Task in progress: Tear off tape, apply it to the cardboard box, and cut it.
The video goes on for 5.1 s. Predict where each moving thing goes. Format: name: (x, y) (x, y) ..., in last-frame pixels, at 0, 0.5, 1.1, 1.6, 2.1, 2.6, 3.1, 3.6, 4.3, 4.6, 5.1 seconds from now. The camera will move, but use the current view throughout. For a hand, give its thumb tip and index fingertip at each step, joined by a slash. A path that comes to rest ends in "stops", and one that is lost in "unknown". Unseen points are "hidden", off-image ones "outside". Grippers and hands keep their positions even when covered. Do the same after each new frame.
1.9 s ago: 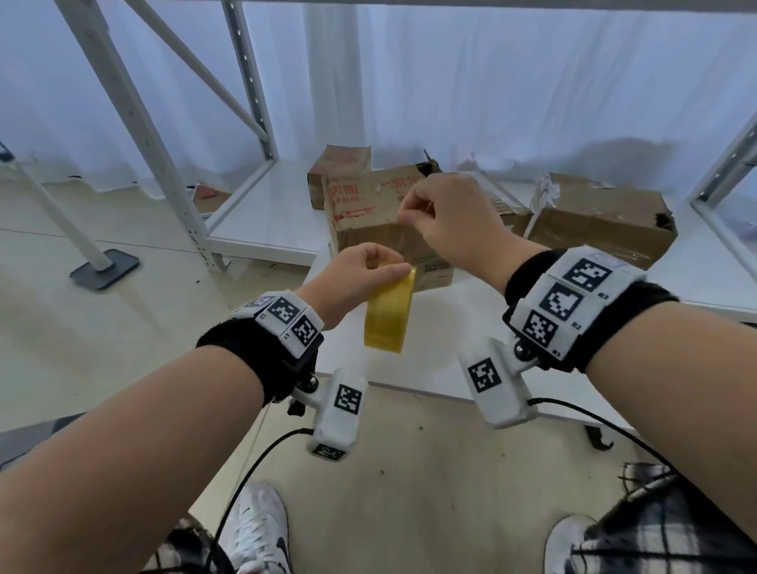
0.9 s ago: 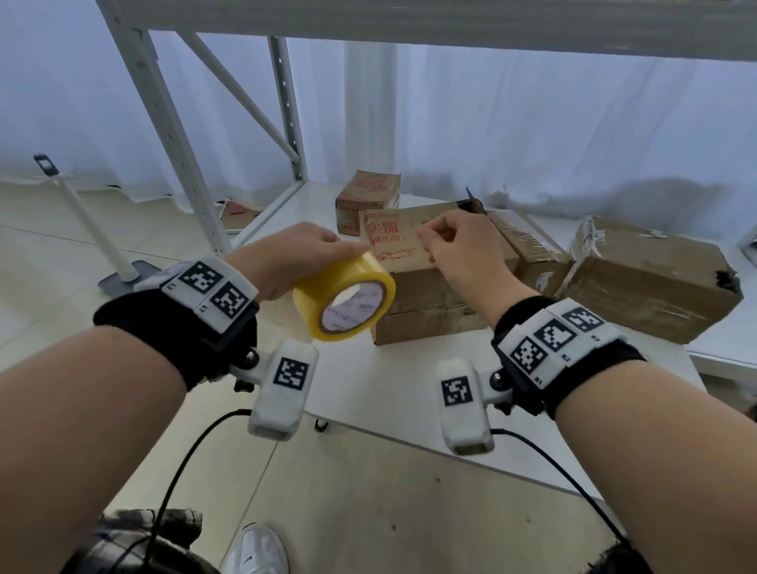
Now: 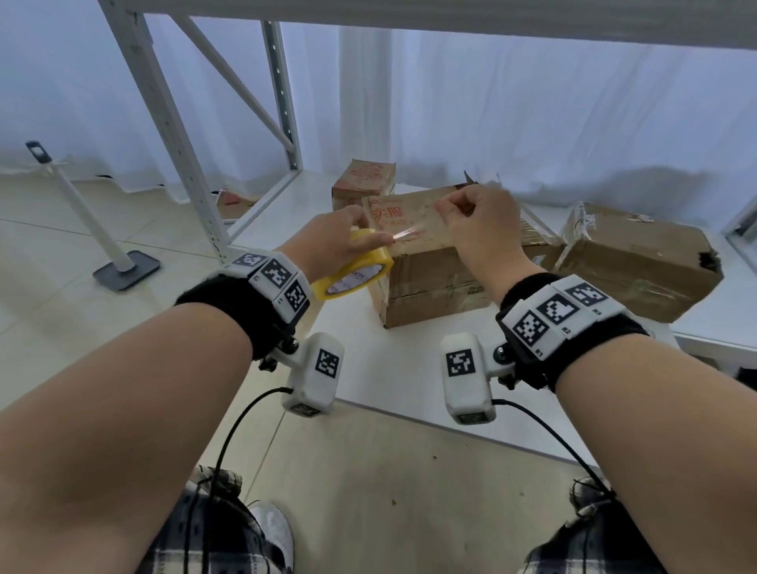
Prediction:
yellowish roll of clear packing tape: (352, 270) (341, 278) (334, 279) (335, 275) (333, 262) (322, 261) (332, 260) (335, 265) stops
left hand: (391, 233)/(367, 231) (372, 232)/(375, 234) (374, 236)/(366, 237) (376, 227)/(364, 234) (375, 224)/(362, 230) (365, 216)/(352, 225) (375, 215)/(363, 224) (376, 229)/(361, 233) (378, 235)/(360, 236) (380, 238)/(361, 240) (375, 240)/(358, 245)
right hand: (436, 198)/(434, 208) (429, 201)/(432, 211) (442, 193)/(445, 205) (441, 216)/(443, 230) (442, 212)/(445, 222) (433, 206)/(433, 214) (445, 207)/(444, 215) (440, 216)/(447, 240) (437, 218)/(448, 230) (436, 221)/(447, 229) (393, 238)/(387, 214)

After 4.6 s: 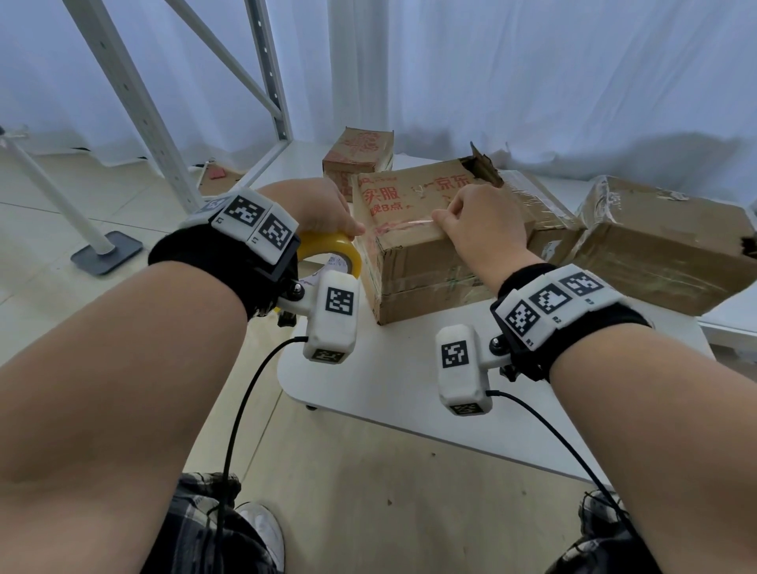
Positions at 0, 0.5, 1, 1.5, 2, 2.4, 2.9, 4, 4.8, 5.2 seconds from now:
yellowish roll of clear packing tape: (323, 262) (321, 263) (330, 280) (333, 284) (361, 331) (378, 337) (379, 335) (387, 331) (382, 330) (379, 336)
cardboard box with red print and a torn corner: (428, 238) (428, 238) (433, 236) (433, 235) (410, 237) (416, 243) stops
black-handled scissors: (577, 364) (577, 364) (577, 364) (577, 364) hidden hidden hidden (621, 392) (554, 385) (526, 348)
left hand: (368, 226)/(347, 227) (363, 228)/(344, 233) (373, 237)/(349, 243) (368, 241)/(340, 256) (377, 262)/(369, 274) (392, 280)/(381, 283) (387, 270)/(384, 282) (419, 282)/(364, 275) (407, 302)/(375, 272) (403, 318)/(402, 256)
right hand: (435, 204)/(449, 214) (383, 227)/(378, 196) (364, 233)/(394, 201) (368, 241)/(392, 198) (382, 265)/(378, 215) (387, 262)/(391, 216) (389, 265)/(395, 217) (539, 349)/(552, 335) (546, 384)/(579, 371) (497, 371)/(501, 342)

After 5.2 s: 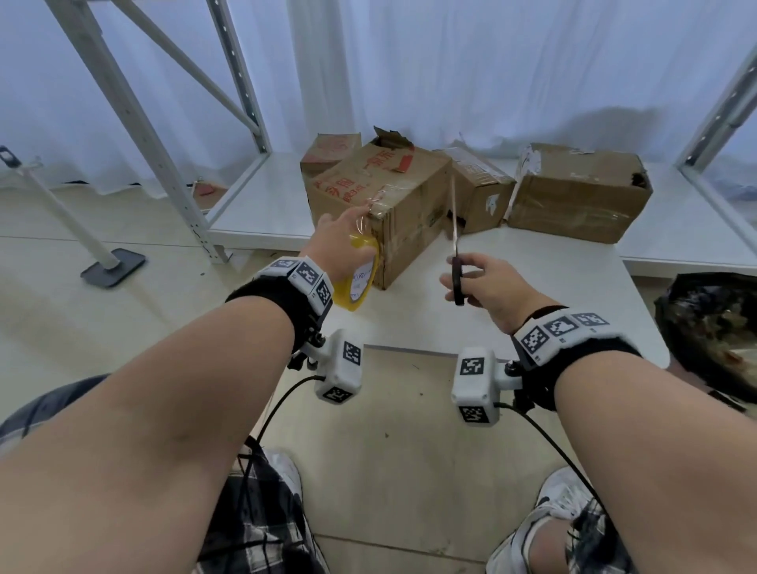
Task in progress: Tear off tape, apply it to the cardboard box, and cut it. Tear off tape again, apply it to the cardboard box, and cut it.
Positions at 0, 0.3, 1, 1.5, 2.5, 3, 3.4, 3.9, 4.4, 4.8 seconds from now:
yellowish roll of clear packing tape: (356, 273) (354, 275) (354, 277) (353, 276) (372, 313) (403, 309) (384, 305) stops
cardboard box with red print and a torn corner: (380, 207) (380, 207) (380, 207) (380, 207) (380, 207) (380, 207) (380, 207) (379, 197) (384, 198) (397, 200)
black-handled scissors: (455, 251) (431, 252) (416, 247) (409, 243) (477, 303) (470, 303) stops
left hand: (371, 252)/(365, 209) (368, 250)/(365, 210) (366, 250)/(364, 210) (368, 249)/(367, 210) (396, 302)/(403, 248) (407, 339)/(442, 292) (392, 244)/(390, 225) (388, 196)/(383, 201) (370, 191)/(349, 204) (361, 186)/(359, 198)
right hand: (444, 280)/(448, 263) (417, 260)/(428, 272) (401, 250)/(419, 264) (396, 249)/(412, 260) (498, 301)/(505, 282) (433, 233)/(428, 210) (417, 210)/(397, 188) (392, 204)/(387, 193) (393, 197)/(388, 185) (377, 193)/(387, 199)

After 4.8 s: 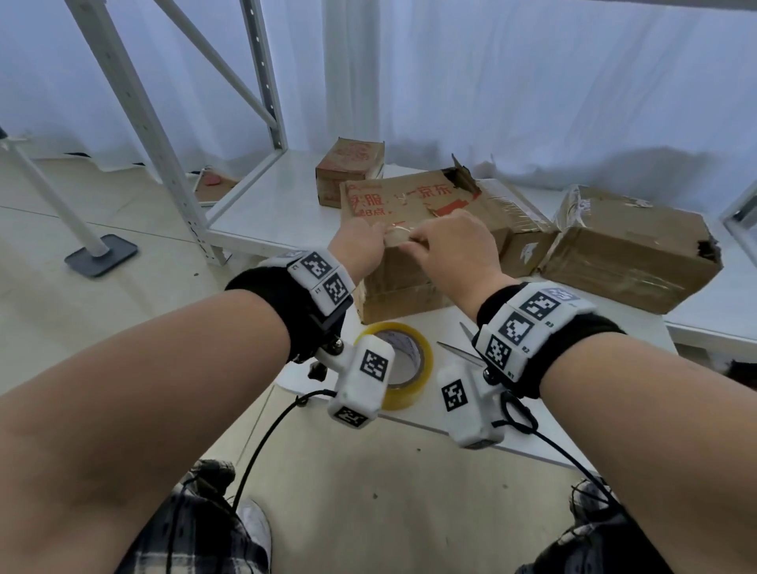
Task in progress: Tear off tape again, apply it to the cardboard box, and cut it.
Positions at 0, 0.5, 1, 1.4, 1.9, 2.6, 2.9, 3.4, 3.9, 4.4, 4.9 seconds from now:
yellowish roll of clear packing tape: (394, 365) (394, 365) (394, 365) (394, 365) (394, 365) (393, 366) (411, 319) (399, 316) (423, 305) (421, 312) (415, 302)
left hand: (383, 223)/(378, 233) (376, 216)/(373, 237) (374, 218)/(375, 238) (379, 214)/(375, 236) (353, 212)/(365, 238) (402, 403)/(388, 383) (426, 318)/(416, 316) (429, 302)/(409, 308) (450, 304)/(438, 262) (457, 297)/(436, 256) (442, 268)/(438, 257)
right hand: (401, 236)/(413, 240) (424, 243)/(406, 208) (424, 248)/(384, 208) (418, 233)/(405, 205) (437, 245)/(433, 204) (474, 336)/(458, 308) (449, 330)/(449, 276) (430, 296)/(422, 279) (459, 257)/(453, 262) (455, 263)/(452, 268) (463, 258)/(455, 264)

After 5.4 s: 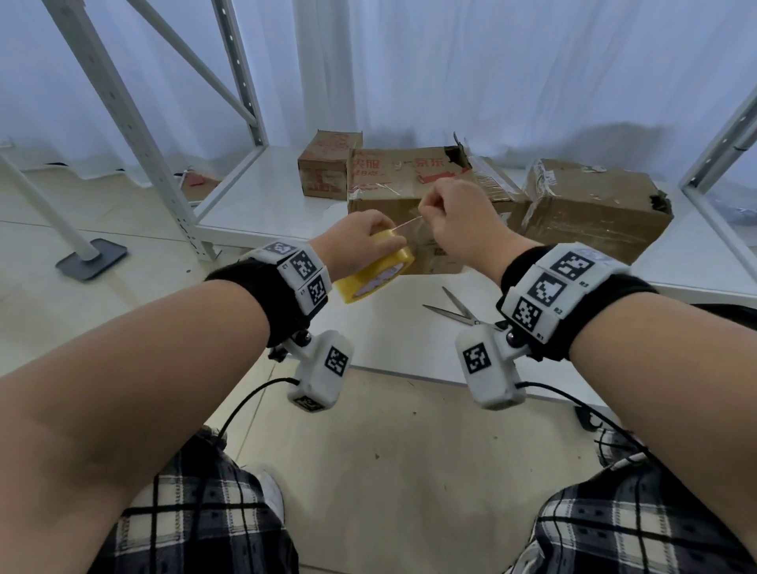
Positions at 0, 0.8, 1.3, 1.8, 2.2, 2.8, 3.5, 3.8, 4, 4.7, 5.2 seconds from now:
yellowish roll of clear packing tape: (374, 269) (363, 285) (382, 289) (375, 313) (390, 313) (398, 313) (340, 224) (339, 250) (343, 255) (344, 268) (339, 292)
black-handled scissors: (473, 321) (473, 321) (473, 321) (473, 321) (473, 321) (477, 322) (458, 216) (423, 238) (416, 240) (422, 241) (456, 297)
short strip of clear tape: (408, 227) (421, 228) (441, 237) (447, 264) (440, 283) (448, 277) (383, 154) (380, 183) (384, 191) (390, 198) (376, 229)
left hand: (406, 237)/(396, 228) (406, 250)/(405, 205) (413, 251)/(435, 236) (414, 287)/(430, 273) (430, 287)/(443, 272) (438, 282)/(446, 265) (366, 166)/(367, 140) (368, 201)/(367, 175) (370, 212)/(375, 186) (379, 232)/(386, 201) (382, 267)/(380, 215)
right hand: (426, 206)/(422, 213) (447, 188)/(443, 195) (460, 208)/(458, 213) (467, 266)/(470, 233) (481, 310)/(490, 308) (499, 346)/(505, 319) (449, 232)/(461, 245) (420, 249)/(424, 259) (409, 251)/(416, 257) (416, 258)/(421, 257) (450, 321)/(483, 316)

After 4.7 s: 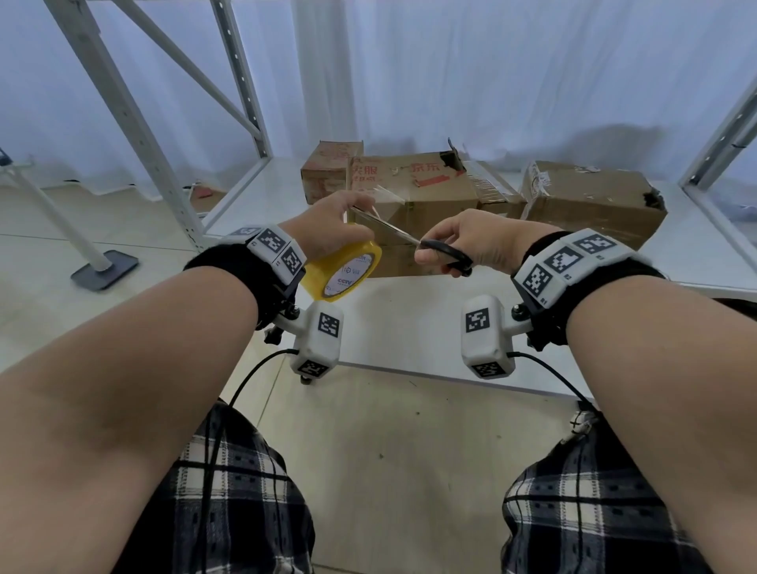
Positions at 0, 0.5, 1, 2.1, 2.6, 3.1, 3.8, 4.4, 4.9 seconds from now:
yellowish roll of clear packing tape: (342, 269) (338, 292) (368, 297) (360, 296) (352, 318) (366, 317) stops
black-handled scissors: (416, 241) (453, 296) (458, 310) stops
short strip of clear tape: (384, 201) (372, 231) (417, 254) (424, 246) (430, 248) (386, 200) (356, 184) (358, 196) (359, 203)
left hand: (375, 234)/(381, 203) (378, 266)/(376, 218) (409, 277)/(419, 243) (402, 280)/(412, 248) (385, 312)/(380, 300) (378, 221)/(376, 225) (351, 167)/(349, 183) (352, 179)/(350, 190) (351, 185)/(351, 193)
right hand: (409, 257)/(415, 256) (446, 317)/(478, 313) (426, 248)/(443, 234) (435, 235)/(439, 239) (435, 223)/(441, 219) (390, 184)/(398, 182) (361, 170)/(360, 173) (360, 179)/(362, 182) (358, 184)/(362, 184)

